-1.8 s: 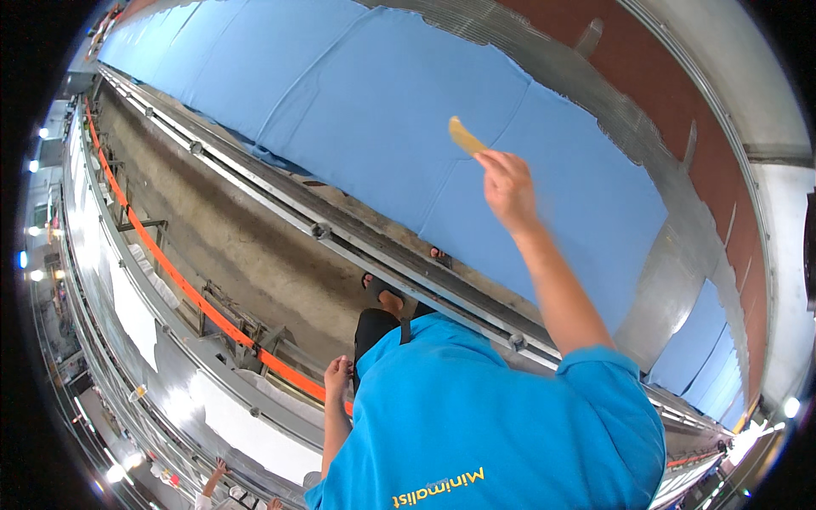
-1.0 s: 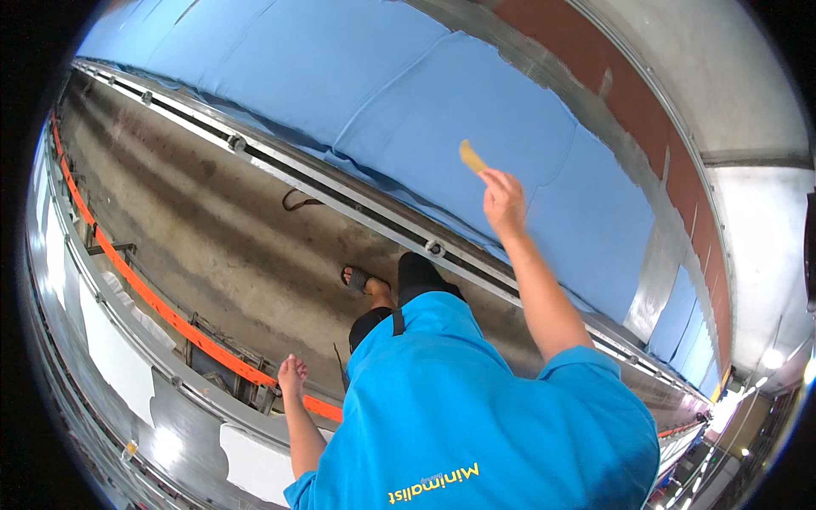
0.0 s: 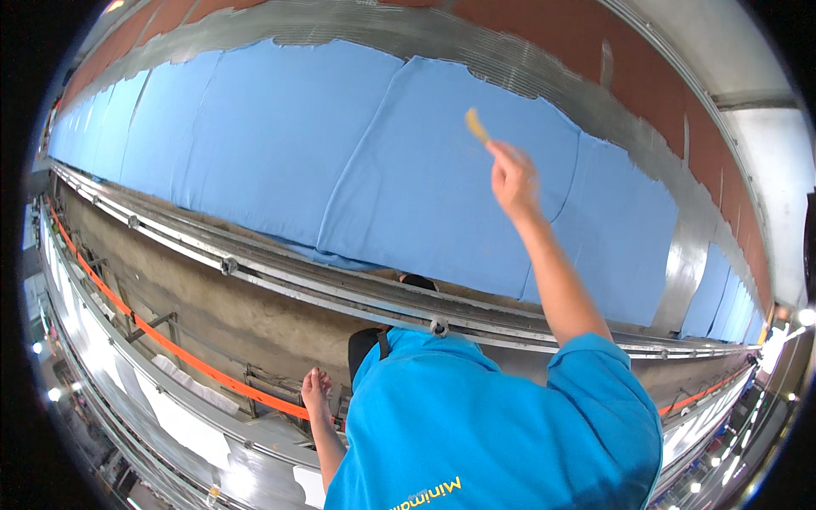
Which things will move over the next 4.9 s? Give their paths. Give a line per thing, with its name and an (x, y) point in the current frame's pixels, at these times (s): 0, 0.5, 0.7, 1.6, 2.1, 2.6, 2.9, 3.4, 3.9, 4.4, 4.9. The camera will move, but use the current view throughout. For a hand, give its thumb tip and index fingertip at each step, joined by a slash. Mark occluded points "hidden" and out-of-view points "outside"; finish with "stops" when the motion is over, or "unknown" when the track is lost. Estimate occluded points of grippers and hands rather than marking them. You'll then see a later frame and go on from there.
yellow plastic scraper: (481, 130) (434, 113) (389, 192) (483, 197) (277, 173) (215, 156) (192, 189) (218, 227) (221, 191) (334, 51) (306, 48)
left hand: (316, 369)/(321, 367) (338, 375)/(342, 375) (342, 384)/(345, 385) (308, 370)/(312, 371) (252, 347)/(259, 349) (238, 353)/(244, 356) (216, 328)/(224, 329) (209, 315)/(216, 318) (203, 306)/(210, 311) stops
right hand: (499, 165)/(490, 150) (447, 136)/(437, 124) (413, 201)/(400, 194) (492, 227)/(485, 208) (293, 203)/(282, 190) (227, 172)/(217, 165) (203, 197)/(198, 193) (226, 237)/(222, 231) (240, 205)/(226, 191) (340, 79)/(331, 64) (314, 68)/(306, 54)

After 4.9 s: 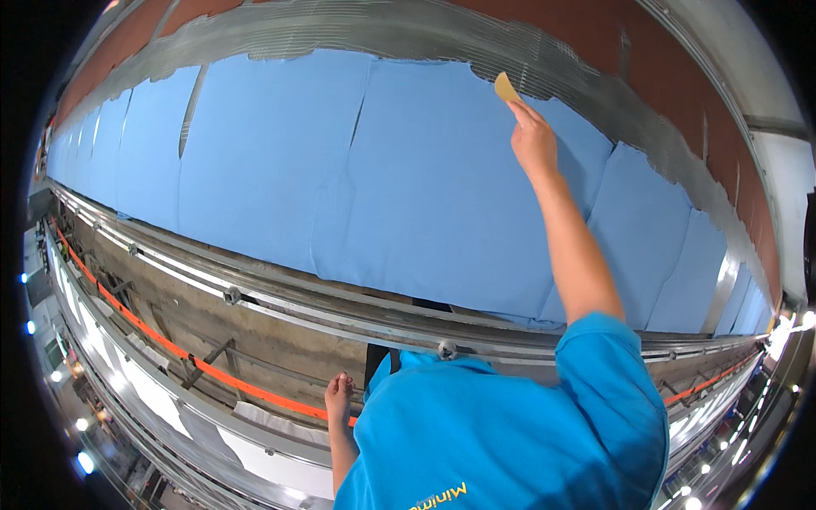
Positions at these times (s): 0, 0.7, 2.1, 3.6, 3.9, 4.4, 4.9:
yellow plastic scraper: (509, 93) (533, 106) (314, 239) (223, 120) (300, 64) (190, 118) (160, 194)
left hand: (342, 374)/(348, 373) (335, 377)/(341, 376) (235, 351)/(242, 353) (203, 331)/(210, 334) (206, 329)/(214, 331) (203, 331)/(211, 333) (196, 327)/(204, 329)
right hand: (522, 123)/(510, 102) (540, 137)/(532, 116) (323, 265)/(310, 245) (235, 150)/(224, 134) (305, 89)/(302, 72) (205, 134)/(195, 122) (168, 213)/(160, 203)

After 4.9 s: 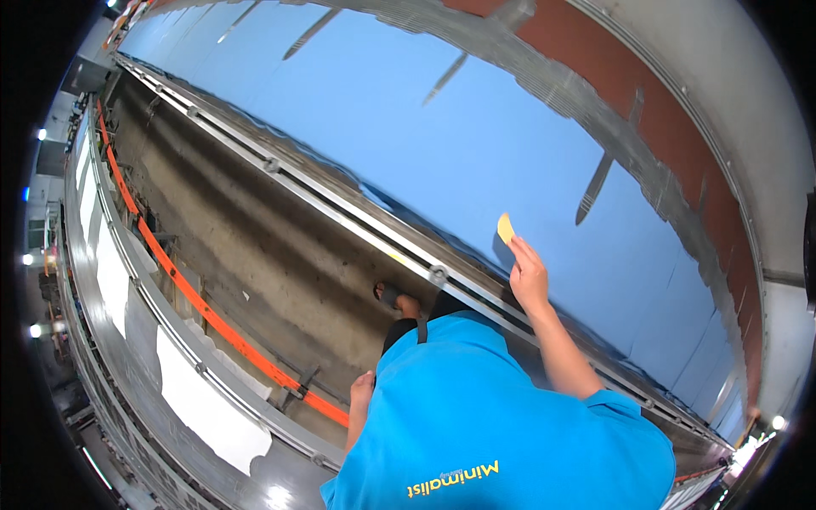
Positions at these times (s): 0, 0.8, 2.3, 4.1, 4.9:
yellow plastic scraper: (507, 232) (354, 115) (253, 69) (218, 39) (203, 28)
left hand: (368, 372)/(373, 374) (289, 334)/(293, 340) (181, 218)/(186, 223) (163, 198)/(167, 207) (147, 174)/(147, 179)
right hand: (517, 262)/(507, 243) (372, 136)/(363, 122) (251, 86)/(249, 77) (216, 47)/(219, 40) (199, 39)/(203, 31)

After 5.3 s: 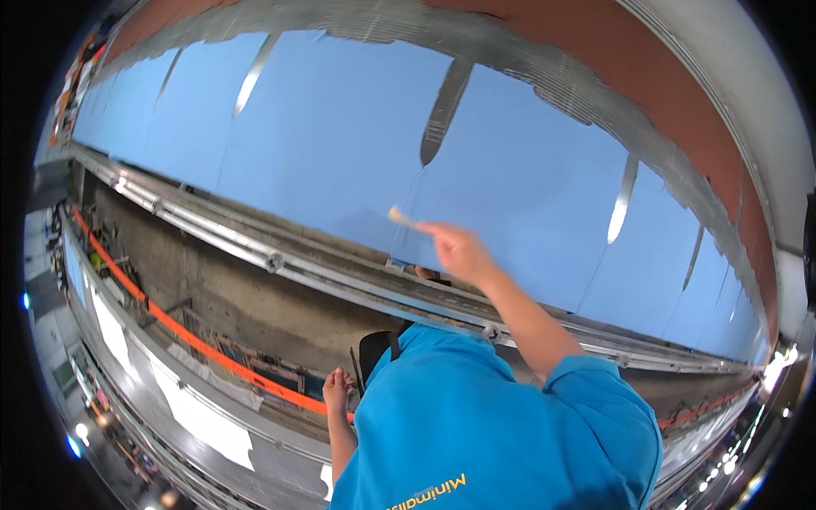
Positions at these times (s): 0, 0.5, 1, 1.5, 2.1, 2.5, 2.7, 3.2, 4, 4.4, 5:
yellow plastic scraper: (405, 221) (533, 114) (296, 187) (267, 172) (181, 173) (198, 117) (237, 64) (197, 73) (141, 140) (151, 100) (164, 57)
left hand: (338, 368)/(344, 368) (315, 340)/(322, 343) (255, 343)/(262, 346) (242, 325)/(249, 330) (187, 299)/(195, 302) (180, 278)/(188, 281) (174, 279)/(181, 282) (198, 321)/(204, 325) (143, 274)/(149, 277) (151, 272)/(155, 274) (118, 247)/(123, 249)
right hand: (443, 236)/(428, 225) (534, 135)/(534, 121) (322, 201)/(310, 187) (278, 192)/(270, 177) (186, 192)/(178, 183) (203, 132)/(201, 121) (237, 72)/(240, 61) (201, 84)/(200, 75) (141, 145)/(143, 137) (150, 110)/(153, 100) (162, 68)/(165, 60)

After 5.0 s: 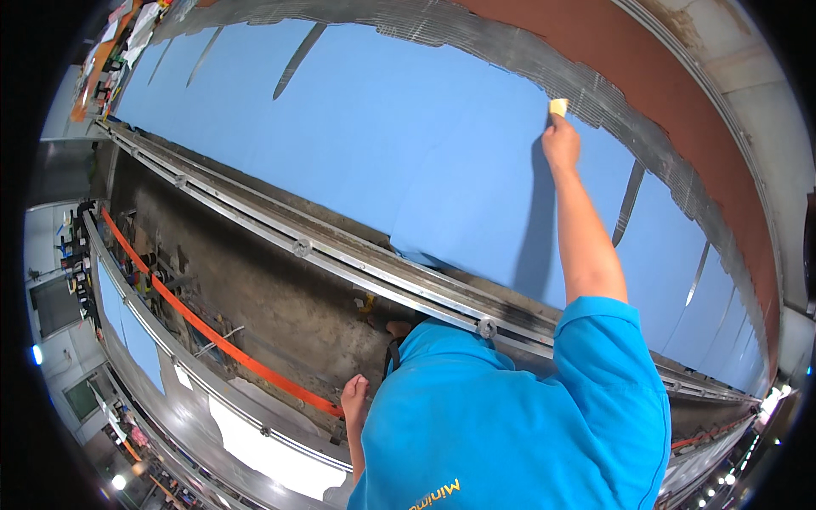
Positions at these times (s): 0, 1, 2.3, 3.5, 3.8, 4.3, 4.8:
yellow plastic scraper: (558, 110) (529, 95) (505, 170) (425, 39) (424, 115) (326, 188) (235, 188)
left hand: (359, 381)/(363, 379) (334, 368)/(338, 371) (260, 298)/(265, 302) (254, 294)/(261, 300) (269, 300)/(274, 307) (243, 270)/(250, 271) (210, 239)/(229, 232)
right hand: (552, 127)/(553, 114) (525, 116)/(519, 97) (480, 200)/(482, 179) (436, 64)/(427, 50) (433, 140)/(425, 123) (345, 203)/(332, 194) (248, 189)/(246, 186)

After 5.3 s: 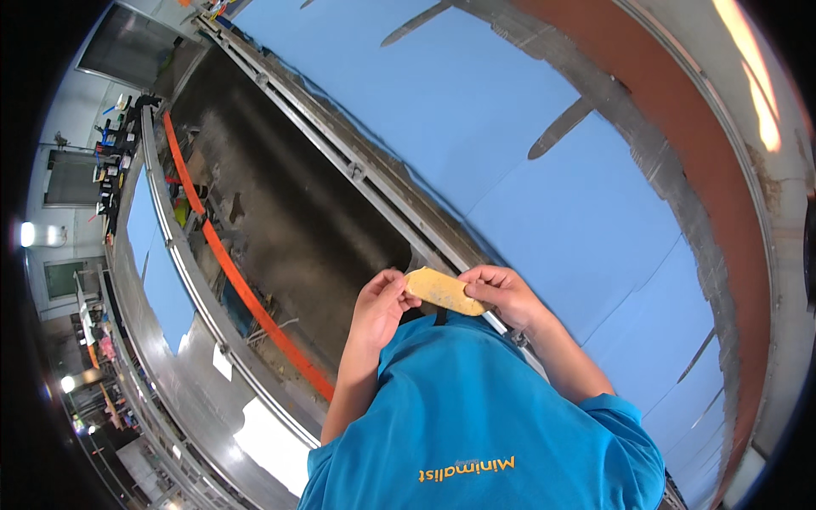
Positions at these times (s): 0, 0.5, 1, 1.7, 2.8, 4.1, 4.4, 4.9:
yellow plastic scraper: (445, 291) (350, 216) (301, 194) (303, 95) (247, 63) (140, 156) (128, 194) (144, 240)
left hand: (397, 279)/(401, 280) (312, 225)/(321, 226) (272, 215)/(282, 216) (261, 159)/(273, 161) (228, 206)/(232, 209) (189, 200)/(196, 202) (160, 210)/(165, 211) (160, 213)/(164, 218)
right hand: (469, 286)/(458, 283) (368, 226)/(359, 220) (292, 200)/(287, 200) (305, 99)/(304, 106) (247, 63)/(249, 68) (139, 153)/(142, 153) (132, 188)/(131, 189) (145, 228)/(144, 229)

